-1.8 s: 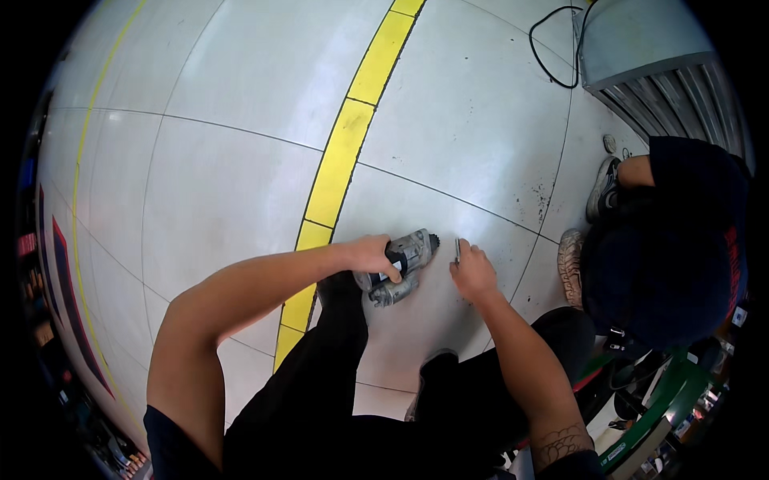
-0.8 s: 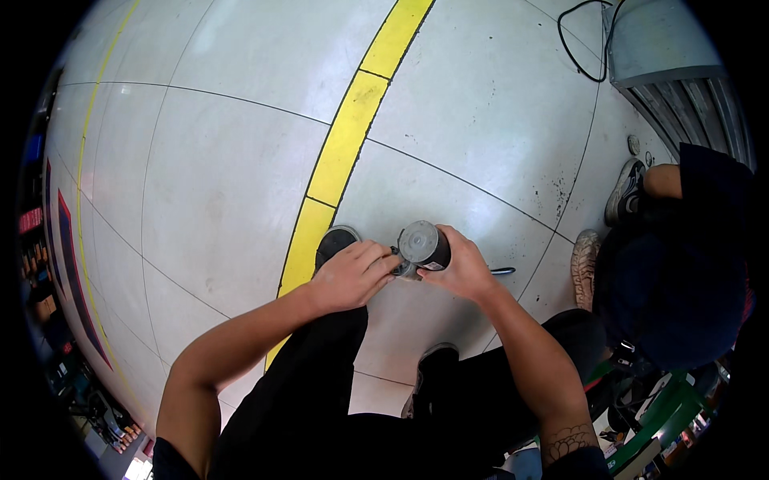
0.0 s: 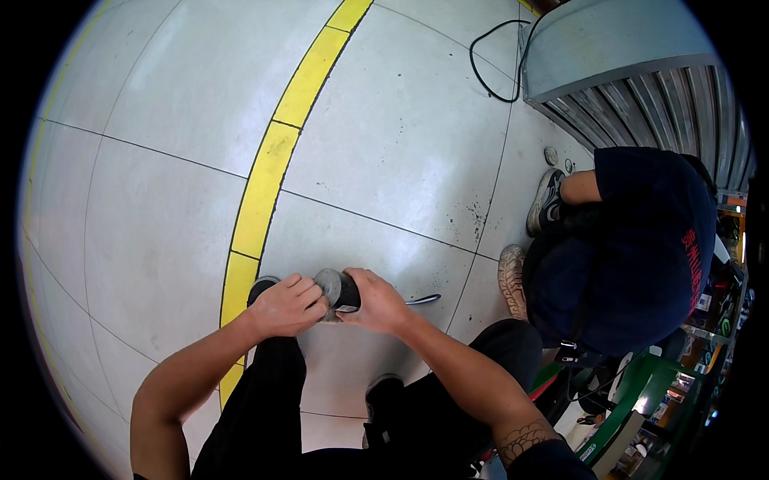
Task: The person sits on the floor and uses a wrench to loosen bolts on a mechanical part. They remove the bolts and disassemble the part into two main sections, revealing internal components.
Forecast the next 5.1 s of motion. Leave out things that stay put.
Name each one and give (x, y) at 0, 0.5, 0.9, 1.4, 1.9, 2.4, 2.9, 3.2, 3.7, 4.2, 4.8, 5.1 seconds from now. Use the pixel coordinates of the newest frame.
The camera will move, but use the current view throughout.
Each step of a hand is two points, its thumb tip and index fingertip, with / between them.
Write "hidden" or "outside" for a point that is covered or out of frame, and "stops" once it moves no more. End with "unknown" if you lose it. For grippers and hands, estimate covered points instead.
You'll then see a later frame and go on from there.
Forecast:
black and silver starter motor: (339, 292) (333, 294) (329, 296) (327, 296) (334, 284) (349, 276) (347, 278) (343, 280) (339, 282) (329, 296) (326, 298) (324, 302)
left hand: (309, 311)/(317, 303) (312, 315)/(308, 310) (306, 309)/(300, 310) (293, 315)/(298, 306) (314, 305)/(309, 300) (336, 304)/(327, 284) (329, 303)/(320, 281) (324, 300)/(314, 290) (318, 296)/(311, 296) (308, 309)/(300, 313) (305, 313)/(299, 309) (301, 311)/(296, 316)
right hand: (339, 314)/(343, 273) (336, 317)/(340, 273) (329, 321)/(341, 277) (327, 320)/(339, 276) (337, 310)/(345, 272) (349, 302)/(360, 265) (343, 307)/(358, 266) (341, 311)/(355, 268) (339, 309)/(352, 269) (329, 320)/(343, 277) (329, 320)/(339, 277) (328, 323)/(335, 281)

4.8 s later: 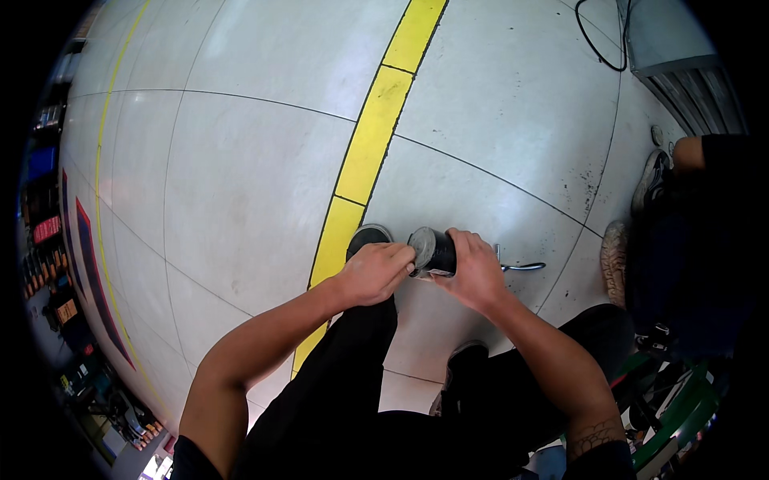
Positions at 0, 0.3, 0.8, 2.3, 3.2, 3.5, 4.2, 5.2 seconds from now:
left hand: (410, 266)/(404, 262) (405, 264)/(398, 268) (401, 262)/(393, 275) (401, 276)/(392, 280) (405, 280)/(402, 273) (404, 273)/(397, 284) (402, 278)/(394, 282) (409, 265)/(403, 264)

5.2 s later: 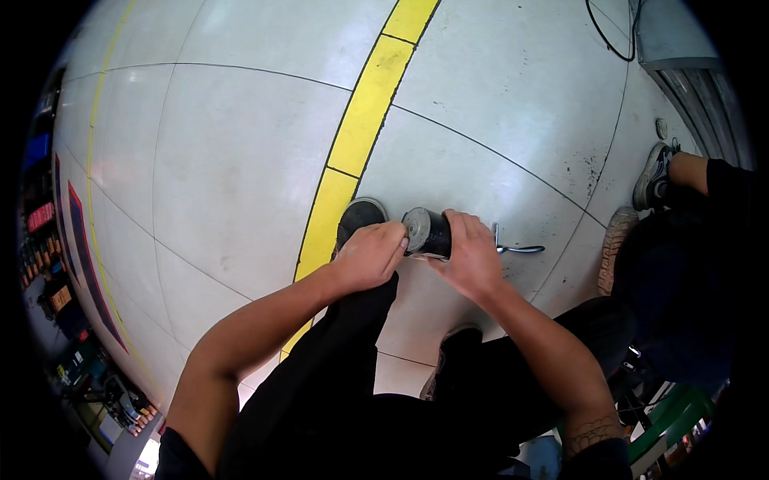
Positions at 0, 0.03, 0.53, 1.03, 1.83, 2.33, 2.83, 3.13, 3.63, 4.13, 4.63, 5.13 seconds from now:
left hand: (404, 241)/(397, 239) (403, 241)/(396, 240) (405, 238)/(398, 238) (407, 244)/(392, 246) (404, 248)/(393, 245) (407, 246)/(398, 238) (407, 240)/(396, 238) (405, 239)/(393, 240) (409, 238)/(396, 238) (409, 237)/(397, 239) (418, 235)/(403, 238) (414, 226)/(404, 229)

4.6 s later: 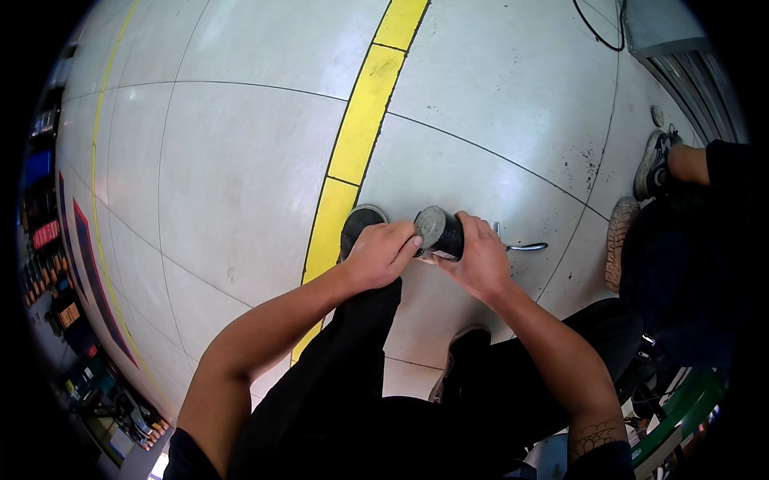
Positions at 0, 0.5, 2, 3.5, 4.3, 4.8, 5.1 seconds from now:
black and silver starter motor: (440, 234) (439, 234) (440, 229) (440, 232) (437, 246) (435, 253) (433, 255)
long thin bolt: hidden hidden (405, 219) (395, 177) stops
left hand: (419, 239)/(404, 243) (414, 230)/(405, 233) (395, 195)/(372, 222) (429, 206)/(425, 196) (424, 218)/(415, 222) (413, 224)/(405, 230) (412, 240)/(410, 232)
right hand: (438, 261)/(457, 215) (432, 260)/(458, 215) (432, 255)/(462, 212) (434, 256)/(461, 213) (438, 270)/(451, 225) (438, 275)/(444, 232) (438, 273)/(441, 235)

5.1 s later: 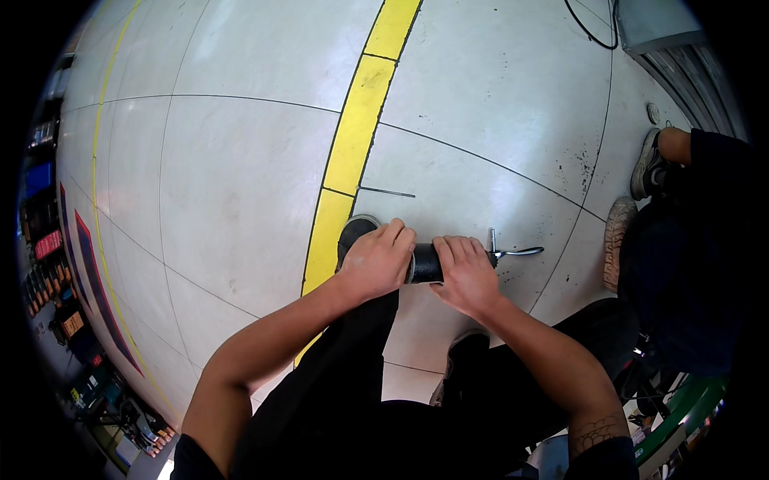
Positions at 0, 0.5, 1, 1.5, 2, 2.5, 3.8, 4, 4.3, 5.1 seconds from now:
left hand: (406, 248)/(405, 241) (407, 243)/(404, 233) (415, 229)/(405, 231) (408, 240)/(407, 229) (409, 237)/(404, 232) (415, 231)/(403, 227) (414, 224)/(406, 228) (412, 226)/(405, 233) (412, 224)/(403, 229) (404, 228)/(396, 237)

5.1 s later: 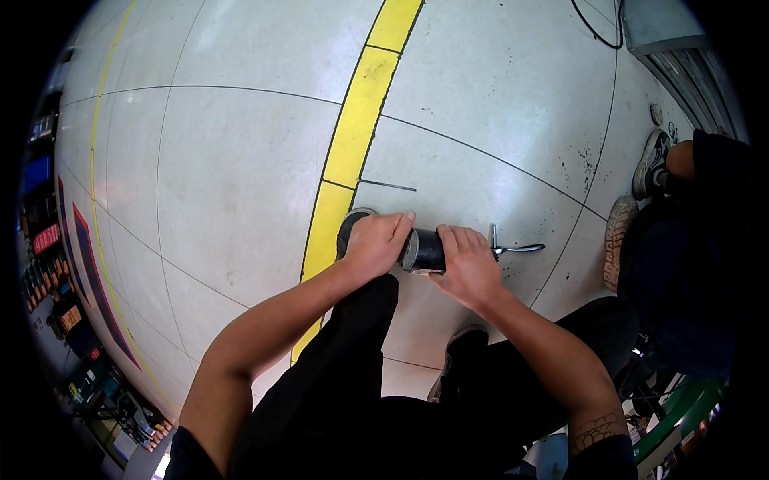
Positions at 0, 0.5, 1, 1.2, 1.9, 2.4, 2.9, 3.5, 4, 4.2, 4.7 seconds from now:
left hand: (405, 222)/(397, 230) (408, 225)/(395, 231) (407, 223)/(395, 231) (409, 228)/(395, 232) (406, 219)/(391, 229) (406, 220)/(393, 227) (411, 222)/(396, 230) (409, 224)/(395, 232) (411, 222)/(399, 226) (412, 221)/(397, 229) (387, 211)/(370, 225)

